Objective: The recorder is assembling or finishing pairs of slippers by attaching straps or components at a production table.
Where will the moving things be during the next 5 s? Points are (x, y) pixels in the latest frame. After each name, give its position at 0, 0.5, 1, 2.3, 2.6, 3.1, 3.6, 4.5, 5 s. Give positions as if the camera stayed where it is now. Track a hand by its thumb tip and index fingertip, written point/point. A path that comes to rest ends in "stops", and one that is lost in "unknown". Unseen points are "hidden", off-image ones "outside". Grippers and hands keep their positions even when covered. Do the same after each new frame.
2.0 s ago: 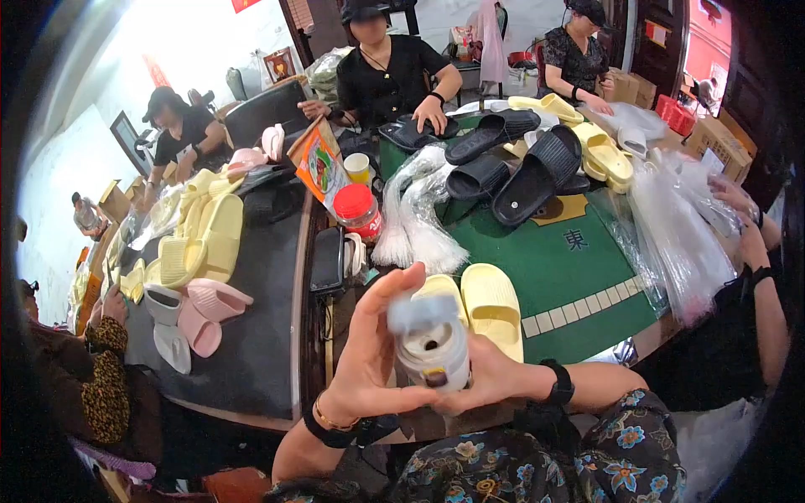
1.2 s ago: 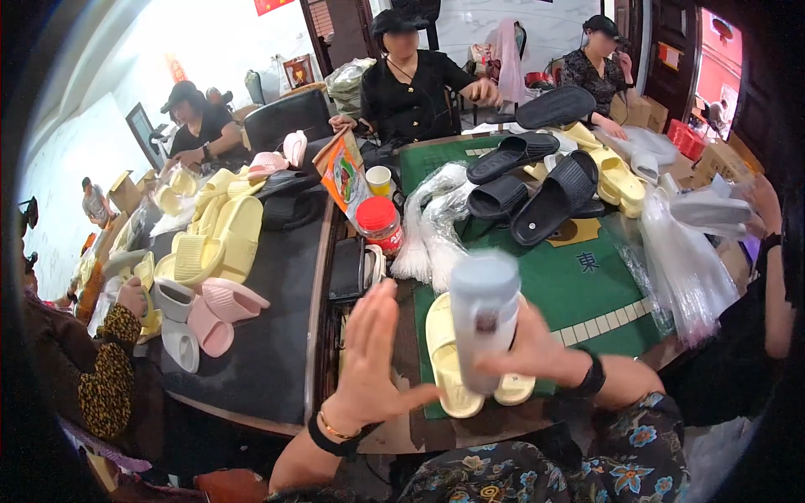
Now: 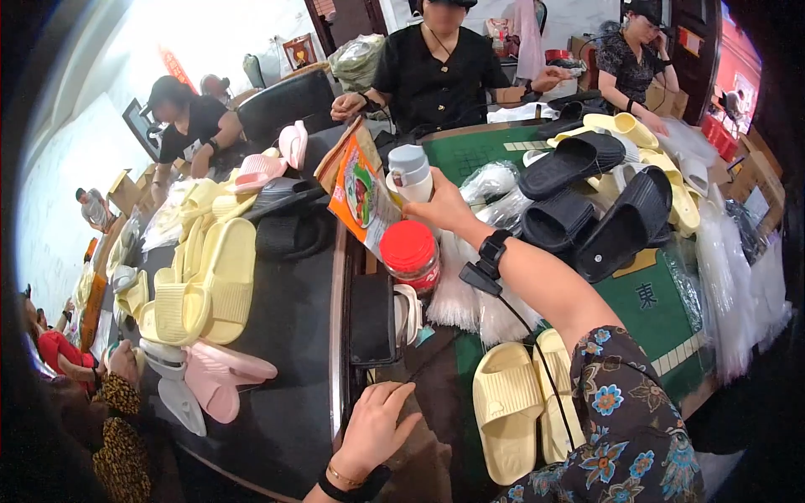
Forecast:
yellow slipper: (507, 409) (507, 409) (507, 409) (512, 420) (635, 344) stops
yellow slipper: (558, 396) (558, 396) (558, 396) (581, 398) (582, 407) (592, 408) (590, 426) (681, 329) (691, 386)
pink slipper: (234, 366) (234, 366) (234, 366) (234, 366) (234, 366) (234, 366) (234, 366) (236, 346) (270, 376)
pink slipper: (213, 391) (213, 391) (213, 391) (213, 391) (213, 391) (213, 391) (213, 391) (213, 391) (241, 443)
left hand: (416, 416)/(411, 384) (419, 405)/(413, 378) (310, 402)/(292, 371) (509, 423)/(502, 392) (525, 365)/(514, 341) (529, 322)/(526, 324) (553, 336)/(543, 341) (214, 355)/(211, 348) (288, 399)/(290, 401)
right hand: (404, 206)/(417, 172) (444, 199)/(454, 175) (564, 322)/(558, 303) (606, 380)/(601, 357) (605, 385)/(599, 365) (605, 381)/(599, 363) (598, 387)/(596, 370) (702, 305)/(712, 288) (654, 338)/(651, 331)

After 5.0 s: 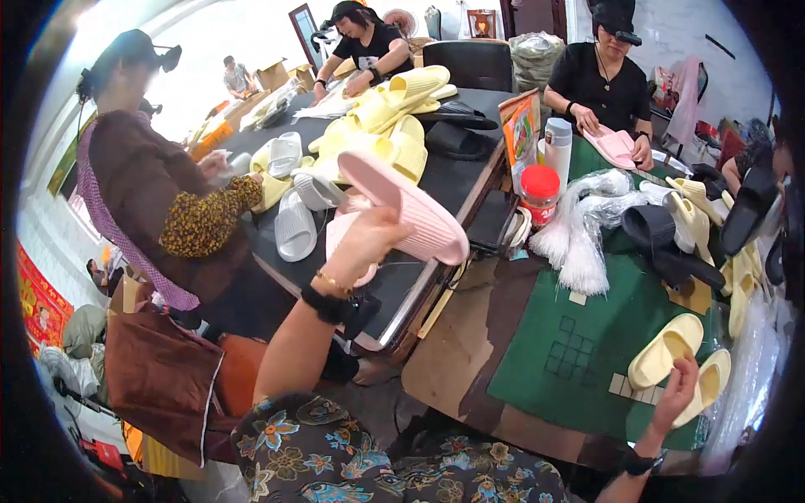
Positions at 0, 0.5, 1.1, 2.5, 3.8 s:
pink slipper: (405, 209) (542, 340) (535, 355) (696, 357) (696, 357)
pink slipper: (347, 241) (463, 321) (683, 322) stops
light grey slipper: (320, 190) (320, 190) (320, 190) (320, 190) (402, 256)
light grey slipper: (294, 228) (294, 228) (294, 228) (294, 228) (413, 339)
left hand: (412, 226)/(408, 233) (543, 353)/(539, 348) (319, 226)/(317, 225) (307, 203)/(303, 181) (401, 276)/(388, 293)
right hand: (678, 371)/(678, 363) (573, 396)/(598, 339) (536, 354)/(545, 321) (552, 477)/(562, 444) (522, 401)/(531, 360)

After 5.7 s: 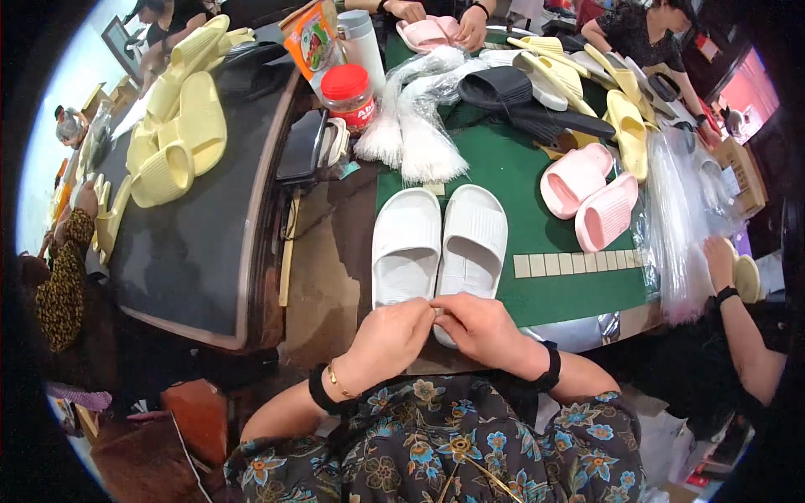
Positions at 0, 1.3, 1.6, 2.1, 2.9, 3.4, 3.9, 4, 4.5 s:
thin clear plastic tie: (434, 308) (355, 273) (436, 366) (432, 274) (420, 227) (429, 223) (429, 204) (423, 204) (425, 219)
left hand: (424, 312)/(417, 314) (375, 339)/(387, 319) (391, 357)/(402, 344) (388, 297)/(399, 286) (376, 209)/(368, 207) (386, 198)/(373, 200) (385, 199)/(373, 199) (385, 199)/(374, 200) (388, 220)/(379, 225)
right hand: (440, 321)/(436, 304) (467, 338)/(467, 332) (468, 350)/(470, 347) (461, 312)/(461, 309) (468, 274)/(464, 244) (487, 280)/(482, 255) (488, 197)/(502, 202) (479, 201)/(494, 202) (467, 201)/(475, 202)

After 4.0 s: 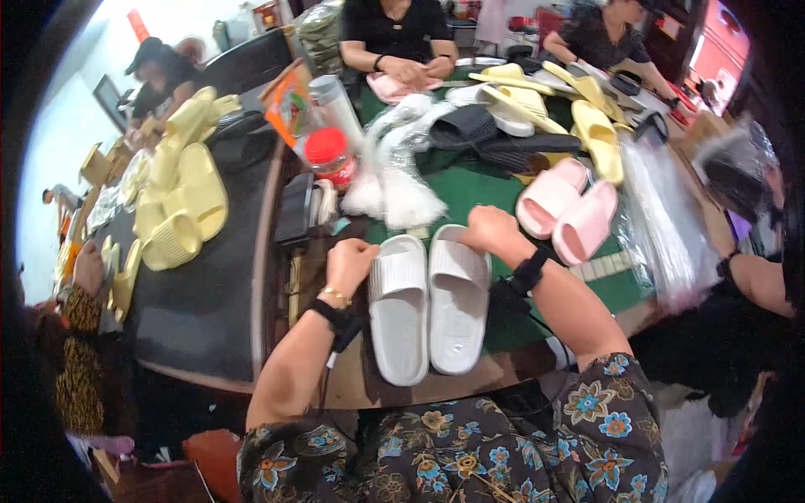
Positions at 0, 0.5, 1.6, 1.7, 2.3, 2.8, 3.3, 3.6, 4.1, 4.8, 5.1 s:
light grey slipper: (458, 299) (458, 299) (458, 299) (458, 299) (458, 299) (458, 299) (463, 310) (504, 287) (600, 155) stops
light grey slipper: (399, 308) (399, 308) (399, 308) (399, 308) (399, 308) (399, 308) (399, 308) (431, 320) (524, 269) (621, 202) (621, 202)
light grey slipper: hidden hidden hidden hidden (165, 274) (153, 267) (165, 278) (192, 282) (287, 286) (423, 372) (421, 370)
light grey slipper: hidden hidden hidden hidden hidden hidden hidden (149, 318) (183, 272) (478, 304) (481, 300)
pair of yellow slippers: (171, 239) (171, 239) (171, 239) (171, 239) (171, 239) (171, 239) (171, 239) (171, 239) (171, 239) (171, 239) (237, 245)
thin clear plastic tie: (415, 248) (418, 261) (411, 264) (412, 264) (418, 259) hidden hidden hidden hidden hidden hidden
left hand: (380, 248)/(370, 250) (384, 267)/(377, 271) (405, 270)/(402, 267) (406, 270)/(402, 267) (409, 269)/(404, 266) (176, 269)/(157, 275) (169, 276)/(167, 279) (190, 304)/(182, 297) (290, 345)/(272, 327) (398, 371)/(408, 333) (256, 263)/(227, 245)
right hand: (465, 238)/(481, 236) (454, 239)/(463, 239) (417, 265)/(420, 262) (417, 265)/(419, 262) (431, 252)/(430, 249) (630, 171)/(630, 165) (462, 317)/(470, 275) (516, 252)/(518, 249) (601, 189)/(605, 169) (486, 282)/(502, 264) (493, 285)/(506, 277)

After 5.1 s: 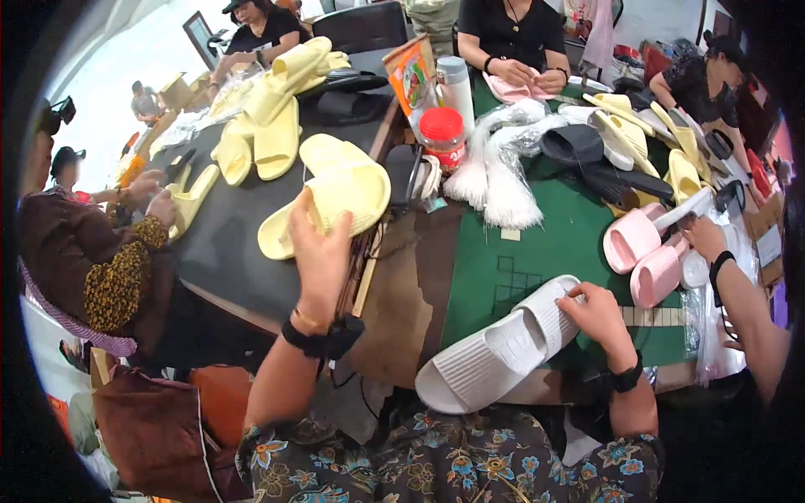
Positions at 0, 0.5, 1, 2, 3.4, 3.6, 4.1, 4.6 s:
light grey slipper: (475, 368) (475, 368) (480, 368) (474, 345) (473, 319) stops
light grey slipper: (547, 314) (544, 311) (555, 308) (568, 324) (529, 331) stops
pair of yellow slippers: (330, 196) (415, 169) (648, 224) stops
thin clear plastic tie: hidden hidden hidden hidden (520, 328) (523, 327) (528, 319) (495, 302)
left hand: (348, 218)/(321, 193) (388, 163)/(394, 147) (575, 334)/(584, 299) (453, 369)/(453, 357) (522, 350)/(528, 333) (533, 348)/(537, 348) (535, 335)/(532, 341) (467, 270)/(473, 278)
right hand: (564, 303)/(576, 298) (555, 301)/(560, 299) (557, 311)/(559, 311) (602, 304)/(606, 306) (527, 308)/(517, 292) (523, 304)/(509, 296) (534, 300)/(528, 268) (548, 330)/(541, 330)

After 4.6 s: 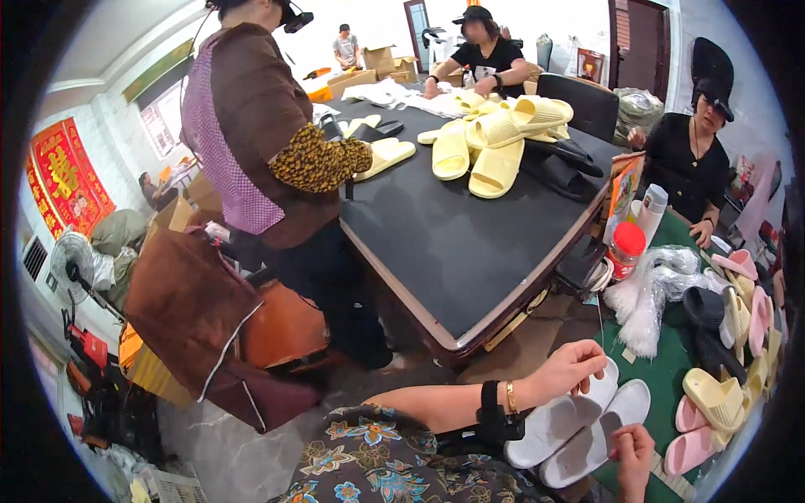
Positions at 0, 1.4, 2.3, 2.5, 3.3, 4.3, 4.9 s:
light grey slipper: (596, 434) (620, 427) (627, 431) stops
thin clear plastic tie: (602, 396) (575, 412) (595, 422) (611, 416) (613, 383) (617, 374) (603, 381)
left hand: (604, 361)/(602, 369) (554, 416)/(560, 396) (566, 435)/(570, 429) (576, 429)/(582, 422) (591, 354)/(588, 348) (604, 374)/(604, 370) (600, 373)/(601, 368)
right hand: (620, 438)/(614, 436) (575, 448)/(582, 431) (636, 436)/(640, 422) (649, 415)/(647, 403) (640, 418)/(638, 413) (629, 378)/(629, 376) (591, 455)/(601, 444)

